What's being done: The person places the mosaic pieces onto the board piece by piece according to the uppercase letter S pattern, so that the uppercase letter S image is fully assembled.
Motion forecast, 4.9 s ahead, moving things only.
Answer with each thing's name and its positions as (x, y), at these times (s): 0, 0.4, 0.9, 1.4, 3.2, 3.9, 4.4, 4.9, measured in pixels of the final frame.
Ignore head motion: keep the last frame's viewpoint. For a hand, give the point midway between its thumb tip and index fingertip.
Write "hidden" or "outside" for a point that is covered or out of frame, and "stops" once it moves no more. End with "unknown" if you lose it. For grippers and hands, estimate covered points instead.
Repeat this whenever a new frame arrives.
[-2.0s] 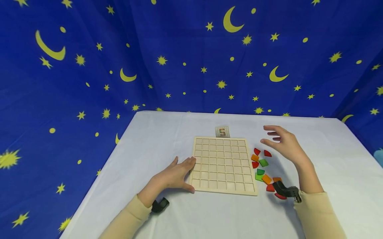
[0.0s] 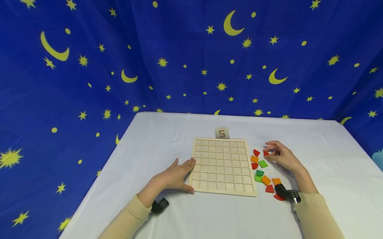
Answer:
red quarter-circle mosaic piece: (266, 153) (270, 146) (261, 138) (246, 136) (226, 146) (226, 148) stops
right hand: (265, 150) (269, 143) (259, 136) (244, 134) (224, 145) (223, 147) (224, 141) (240, 135)

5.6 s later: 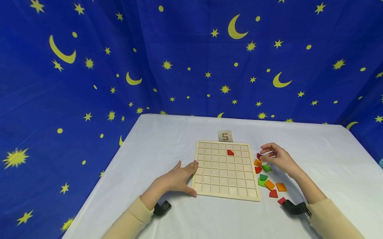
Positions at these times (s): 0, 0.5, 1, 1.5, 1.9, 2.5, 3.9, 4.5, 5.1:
orange square mosaic piece: (258, 163) (258, 162) (258, 162) (260, 158) (262, 150) (254, 143) (227, 142) (224, 147) (223, 151)
right hand: (259, 153) (257, 160) (256, 161) (259, 157) (261, 149) (253, 142) (226, 141) (223, 146) (221, 149)

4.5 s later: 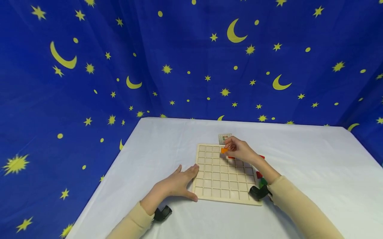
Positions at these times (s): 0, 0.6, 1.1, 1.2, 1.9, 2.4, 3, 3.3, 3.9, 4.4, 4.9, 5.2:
right hand: (223, 149) (222, 153) (222, 153) (221, 154) (224, 143) (233, 140) (253, 143) (259, 146) (261, 155) (260, 156) stops

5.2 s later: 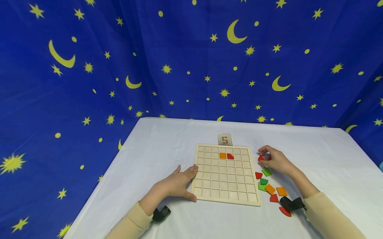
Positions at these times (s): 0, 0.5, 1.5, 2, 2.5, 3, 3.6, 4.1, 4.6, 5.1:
red quarter-circle mosaic piece: (261, 159) (259, 159) (235, 141) (221, 142) (216, 147) (215, 152) (216, 154) stops
right hand: (257, 157) (257, 158) (234, 140) (219, 141) (215, 146) (213, 150) (213, 152) (213, 154) (213, 148) (216, 146)

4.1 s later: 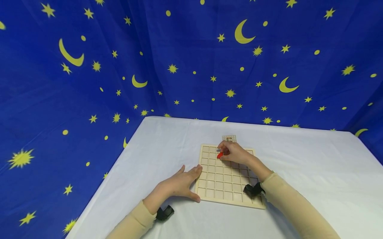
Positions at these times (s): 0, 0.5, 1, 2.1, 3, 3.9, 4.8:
light green square mosaic piece: (272, 175) (272, 175) (272, 175) (272, 175) (272, 175) (272, 174) (273, 159)
right hand: (217, 154) (218, 148) (221, 147) (275, 147) (275, 179) (272, 174) (273, 160)

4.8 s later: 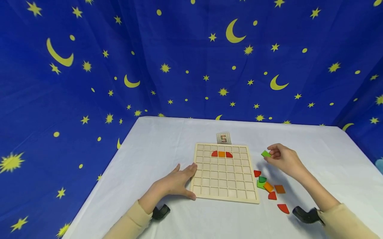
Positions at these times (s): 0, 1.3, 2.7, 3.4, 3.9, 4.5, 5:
light green square mosaic piece: (266, 155) (221, 146) (215, 158) stops
right hand: (266, 155) (220, 145) (214, 157) (214, 157) (214, 157) (213, 150) (214, 151)

